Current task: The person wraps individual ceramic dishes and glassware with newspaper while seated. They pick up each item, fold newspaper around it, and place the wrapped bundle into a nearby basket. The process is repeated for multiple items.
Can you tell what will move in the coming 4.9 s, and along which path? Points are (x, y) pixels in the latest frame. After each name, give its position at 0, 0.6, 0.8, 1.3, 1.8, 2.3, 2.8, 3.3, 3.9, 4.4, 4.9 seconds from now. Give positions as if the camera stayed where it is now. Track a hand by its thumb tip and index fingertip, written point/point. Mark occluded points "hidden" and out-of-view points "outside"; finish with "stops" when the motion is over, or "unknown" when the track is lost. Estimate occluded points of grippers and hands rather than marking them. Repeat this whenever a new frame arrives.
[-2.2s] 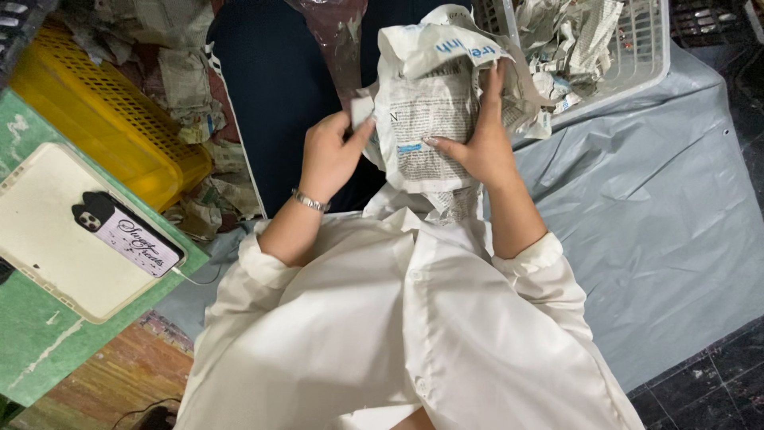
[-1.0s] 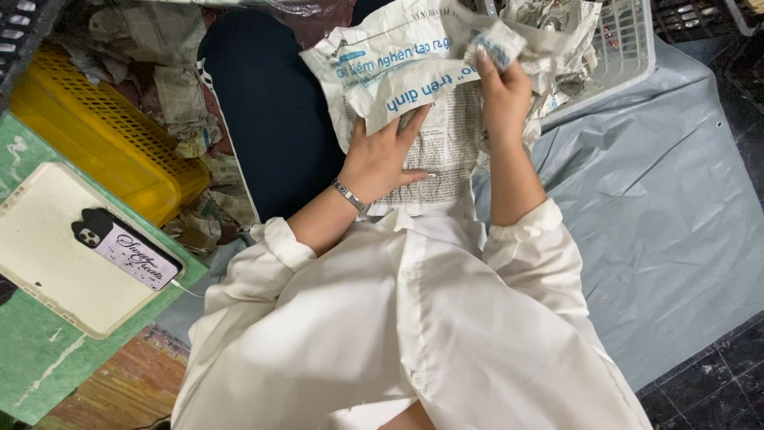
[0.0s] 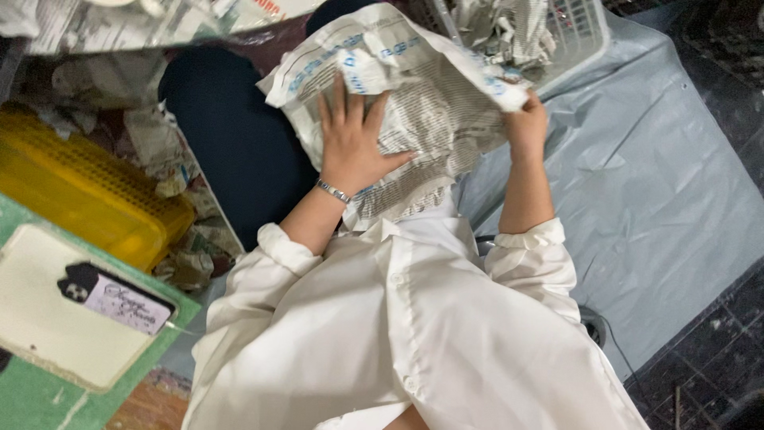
newspaper sheet with blue headlines: (400, 113) (403, 111) (389, 111) (353, 122) (345, 118) (339, 122) (340, 115) (337, 108) (338, 112) (341, 121) (348, 115)
left hand: (412, 154)/(384, 86) (408, 153)/(385, 81) (408, 154)/(392, 87) (404, 156)/(394, 108) (402, 153)/(395, 110) (399, 150)/(393, 111) (396, 147)/(392, 111) (394, 141)/(390, 108) (387, 137)/(383, 108) (375, 117)/(369, 91) (313, 132)/(274, 99)
right hand: (504, 99)/(511, 77) (519, 123)/(508, 105) (518, 144)/(481, 137) (372, 178)/(367, 114) (357, 184)/(342, 129) (350, 188)/(331, 140) (350, 181)/(333, 136) (352, 178)/(333, 132) (360, 164)/(340, 126) (362, 151)/(357, 101) (364, 135)/(362, 83)

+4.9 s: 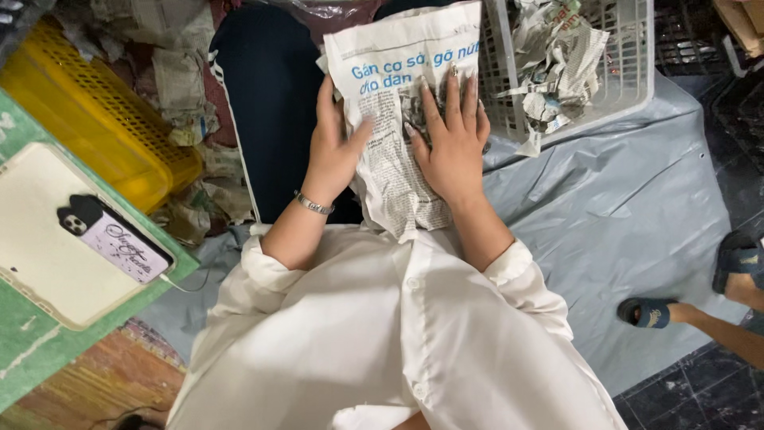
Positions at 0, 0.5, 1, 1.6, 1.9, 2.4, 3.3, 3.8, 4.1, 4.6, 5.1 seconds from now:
newspaper sheet with blue headlines: (403, 110) (422, 112) (450, 111) (446, 93) (433, 130) (426, 142) (421, 136) (417, 182) (490, 102) (452, 93) (466, 120)
left hand: (366, 118)/(336, 75) (453, 177)/(445, 108) (437, 178)/(448, 109) (445, 189)/(456, 124) (434, 189)/(439, 135) (379, 141)/(371, 106) (442, 194)/(439, 124) (405, 146)/(412, 107) (390, 127)/(392, 97) (464, 154)/(492, 120) (468, 186)/(488, 124)
right hand: (411, 133)/(425, 83) (474, 104)/(507, 70) (492, 102)/(489, 97) (494, 114)/(495, 103) (479, 147)/(479, 131) (469, 169)/(470, 153) (448, 153)/(460, 133) (472, 189)/(454, 183) (501, 162)/(496, 147) (480, 161)/(465, 143) (516, 147)/(504, 119)

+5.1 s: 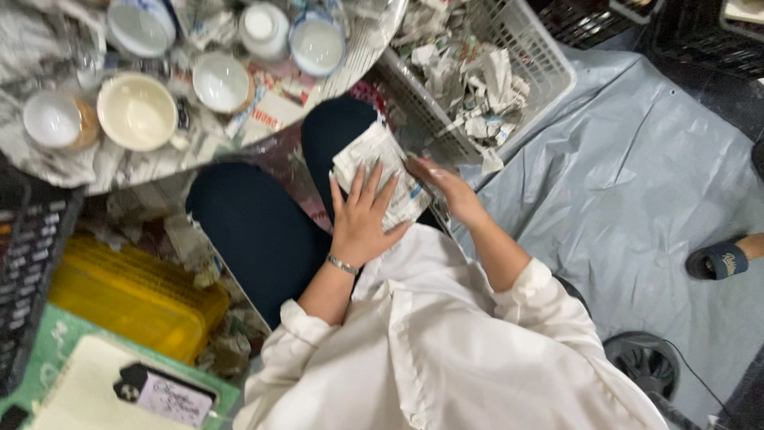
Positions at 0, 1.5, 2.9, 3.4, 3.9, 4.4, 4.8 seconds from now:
newspaper sheet with blue headlines: (382, 176) (364, 155) (378, 178) (375, 177) (368, 153) (358, 149) (372, 150)
left hand: (408, 222)/(394, 172) (397, 201)/(374, 153) (356, 193)/(382, 182) (356, 194)/(369, 189) (350, 158)/(344, 176) (348, 153)/(334, 143) (388, 153)/(370, 120)
right hand: (432, 175)/(415, 158) (385, 156)/(376, 128) (415, 195)/(395, 181) (412, 191)/(399, 177) (393, 140)/(405, 124) (383, 140)/(378, 109) (384, 145)/(375, 116)

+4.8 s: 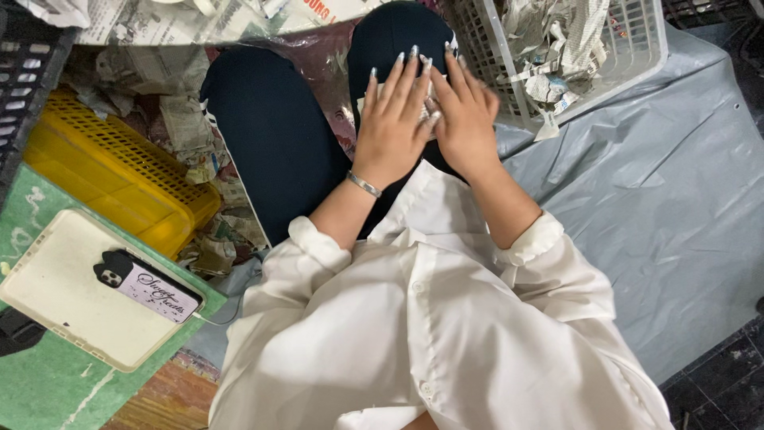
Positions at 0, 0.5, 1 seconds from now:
left hand: (437, 122)/(430, 74) (433, 127)/(401, 67) (420, 132)/(365, 65)
right hand: (434, 106)/(435, 65) (439, 99)/(455, 55) (445, 100)/(458, 57)

